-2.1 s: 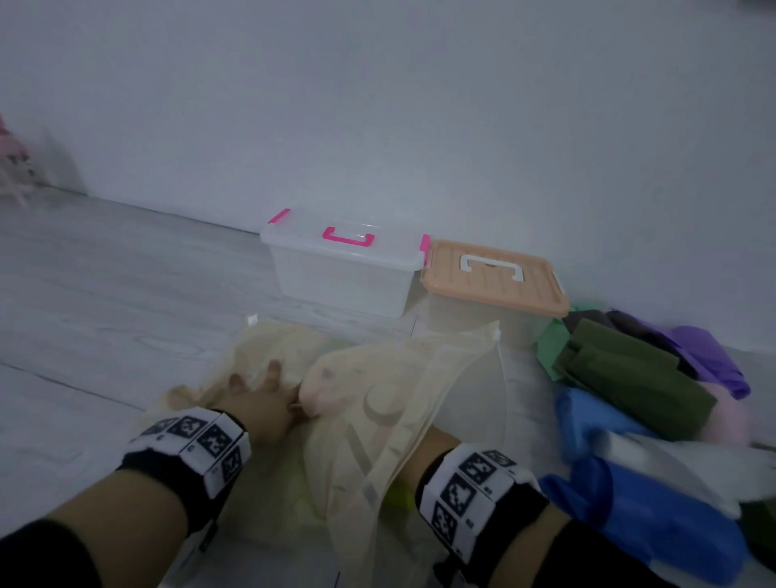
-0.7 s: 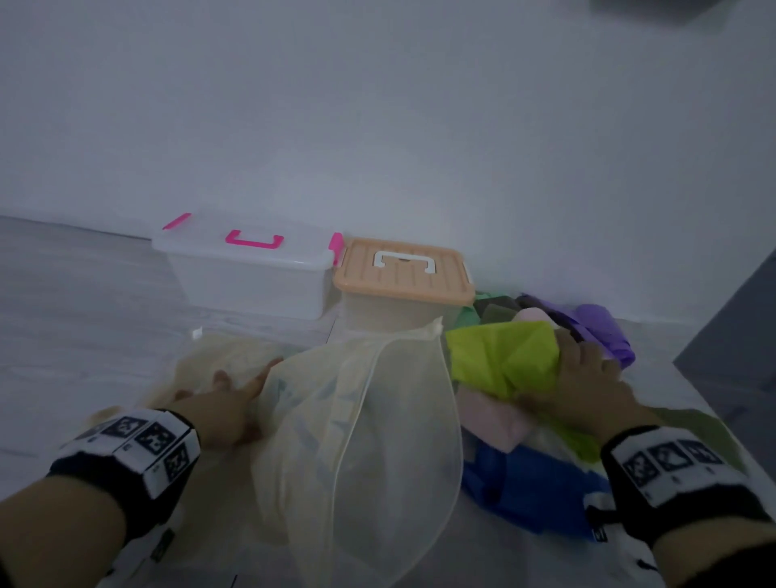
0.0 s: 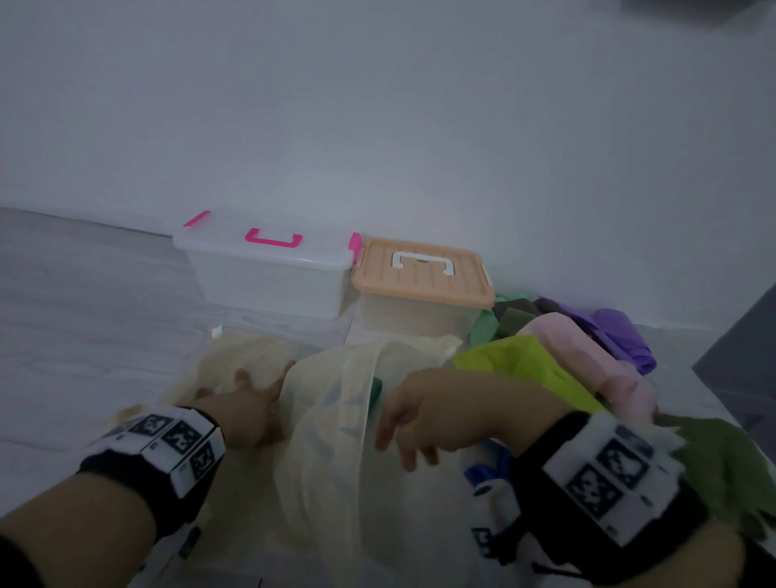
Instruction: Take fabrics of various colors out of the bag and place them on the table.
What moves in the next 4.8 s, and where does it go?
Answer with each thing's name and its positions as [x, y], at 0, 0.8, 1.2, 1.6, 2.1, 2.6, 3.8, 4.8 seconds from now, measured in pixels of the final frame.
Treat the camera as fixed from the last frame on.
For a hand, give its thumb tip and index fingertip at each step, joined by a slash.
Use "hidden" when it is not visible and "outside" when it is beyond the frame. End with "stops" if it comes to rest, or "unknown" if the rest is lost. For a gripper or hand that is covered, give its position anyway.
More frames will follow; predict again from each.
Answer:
cream translucent bag: [309, 443] [310, 447] [324, 437] [298, 425] [269, 431] [226, 396] [209, 399] [160, 353]
teal green fabric roll: [376, 392] [453, 382] [490, 377] [443, 394] [451, 397] stops
left hand: [293, 426]/[290, 361] [285, 438]/[297, 353] [275, 423]/[271, 352] [241, 417]/[226, 346] [215, 402]/[181, 347] [130, 398]/[135, 381] [128, 434]/[174, 345] [134, 441]/[161, 389]

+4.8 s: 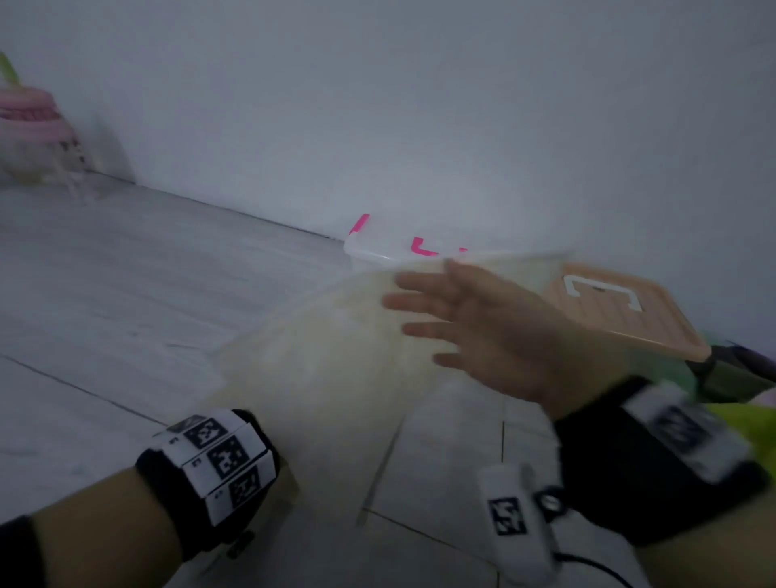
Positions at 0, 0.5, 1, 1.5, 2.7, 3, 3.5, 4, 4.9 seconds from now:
cream translucent bag: [339, 370] [309, 383] [276, 331] [356, 292] [479, 268] stops
clear storage box with pink latches: [376, 261] [376, 261] [424, 284] [468, 111] [346, 421] [348, 422] [356, 366] stops
clear lid with pink handle: [422, 244] [422, 244] [435, 248] [488, 36] [352, 351] [352, 351] [392, 178] [380, 275] [380, 275]
peach lid with white handle: [618, 306] [618, 306] [618, 306] [618, 306] [618, 306] [618, 306] [618, 306] [618, 306] [543, 303]
left hand: [318, 461]/[330, 403] [304, 344]/[293, 343] [293, 408]/[299, 381] [337, 356]/[366, 325] [211, 298]/[225, 295] [212, 298]/[231, 311] [261, 168]/[235, 120] [363, 223]/[342, 209] [486, 266]/[459, 274]
right hand: [434, 273]/[391, 296] [322, 395]/[311, 367] [452, 277]/[446, 254] [511, 134]/[546, 98] [504, 362]/[495, 345] [496, 364]/[475, 378] [515, 227]/[553, 164] [499, 265]/[515, 253] [637, 321]/[635, 314]

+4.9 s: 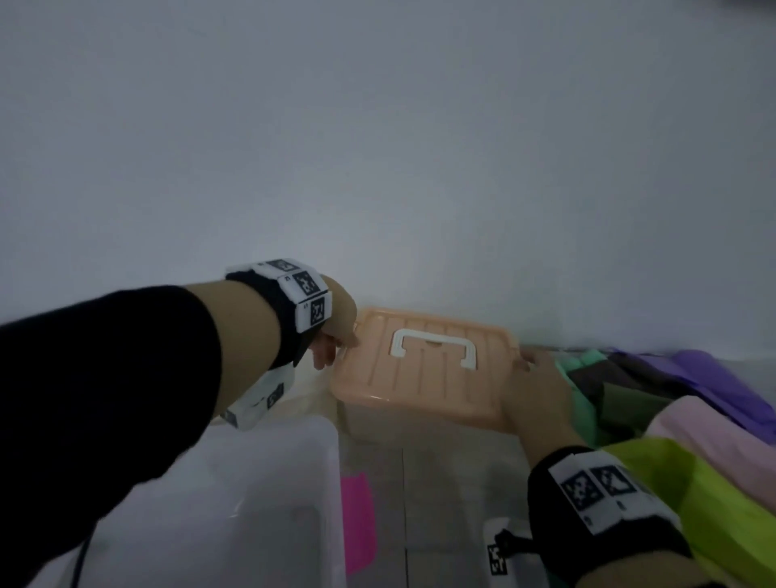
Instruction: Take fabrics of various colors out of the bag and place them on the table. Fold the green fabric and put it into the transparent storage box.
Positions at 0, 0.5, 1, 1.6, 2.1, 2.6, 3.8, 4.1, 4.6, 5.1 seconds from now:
teal green fabric roll: [599, 566] [599, 566] [599, 566] [599, 566] [599, 566] [599, 566] outside outside [460, 549] [435, 484]
clear storage box with pink latches: [212, 515] [212, 515] [212, 515] [212, 515] [202, 580] [184, 508] outside stops
peach lid with white handle: [428, 364] [428, 367] [432, 322] [223, 357] [289, 367] stops
left hand: [354, 339]/[328, 353] [338, 356]/[316, 370] [348, 298]/[349, 308] [144, 312]/[111, 319] [245, 467]/[207, 462] [180, 403]/[171, 431] outside outside [435, 441]/[472, 416] [422, 237]/[378, 234]
right hand: [522, 366]/[519, 355] [528, 383]/[534, 357] [518, 322]/[511, 322] [286, 341]/[309, 341] [420, 353]/[406, 380] [702, 581]/[687, 575] outside outside outside outside

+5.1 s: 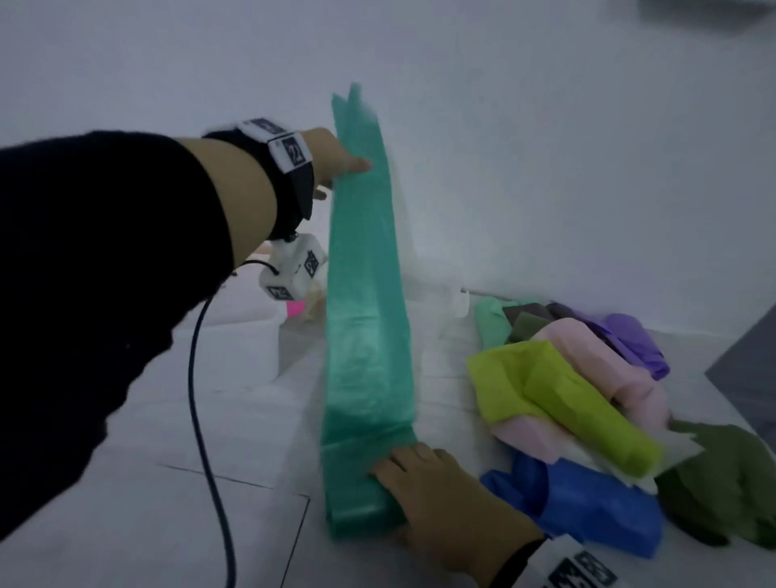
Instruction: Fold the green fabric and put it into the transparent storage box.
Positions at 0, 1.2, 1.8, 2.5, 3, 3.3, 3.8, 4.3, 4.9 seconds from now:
teal green fabric roll: [366, 333] [380, 431] [380, 441] [379, 430] [378, 415] [378, 410] [383, 428] [382, 425] [389, 439]
left hand: [374, 161]/[352, 162] [370, 462]/[372, 385] [371, 459]/[372, 385] [370, 463]/[372, 386] [370, 463]/[372, 385] [370, 462]/[372, 386] [369, 450]/[374, 387] [370, 451]/[374, 387] [369, 438]/[373, 384]
right hand: [387, 528]/[364, 464] outside/[371, 548] outside/[359, 563] outside/[362, 534] [371, 516]/[367, 509] [374, 583]/[360, 495] [373, 549]/[366, 522] outside/[367, 516] [379, 576]/[371, 552]

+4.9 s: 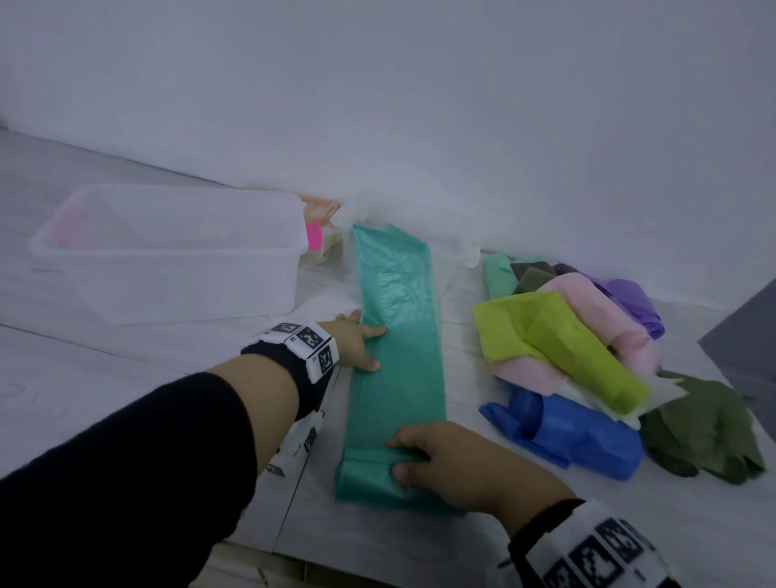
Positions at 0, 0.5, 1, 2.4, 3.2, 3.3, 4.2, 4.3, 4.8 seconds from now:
right hand: [388, 472]/[379, 456] [377, 459]/[380, 439] [379, 479]/[377, 420] [392, 461]/[382, 427] [374, 486]/[386, 429] [375, 473]/[386, 423] [369, 468]/[368, 410] [377, 454]/[365, 401] [382, 424]/[372, 394]

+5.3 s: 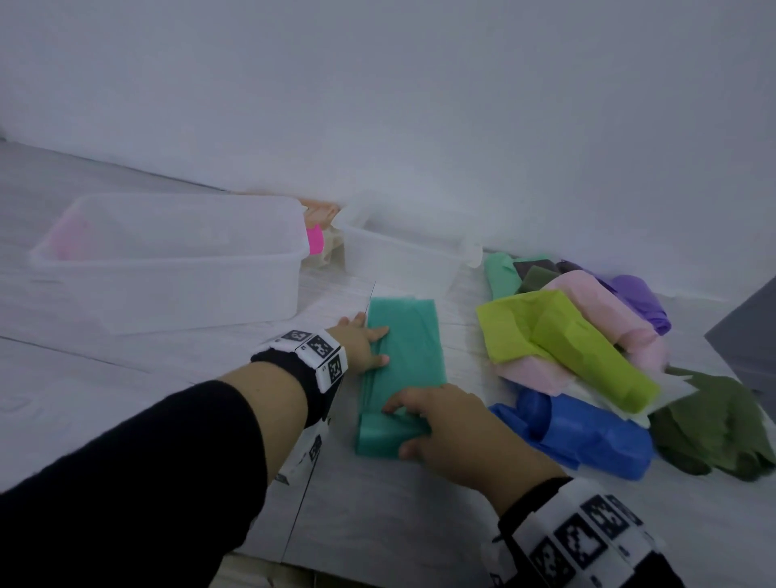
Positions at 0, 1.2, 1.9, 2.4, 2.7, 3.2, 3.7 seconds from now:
left hand: [387, 360]/[385, 323] [387, 365]/[392, 329] [380, 352]/[387, 326] [378, 363]/[390, 332] [376, 358]/[387, 328] [369, 354]/[394, 338] [377, 350]/[393, 334]
right hand: [393, 446]/[378, 404] [405, 411]/[401, 393] [401, 415]/[393, 366] [410, 383]/[402, 361] [391, 413]/[395, 369] [405, 366]/[402, 355] [395, 382]/[407, 349]

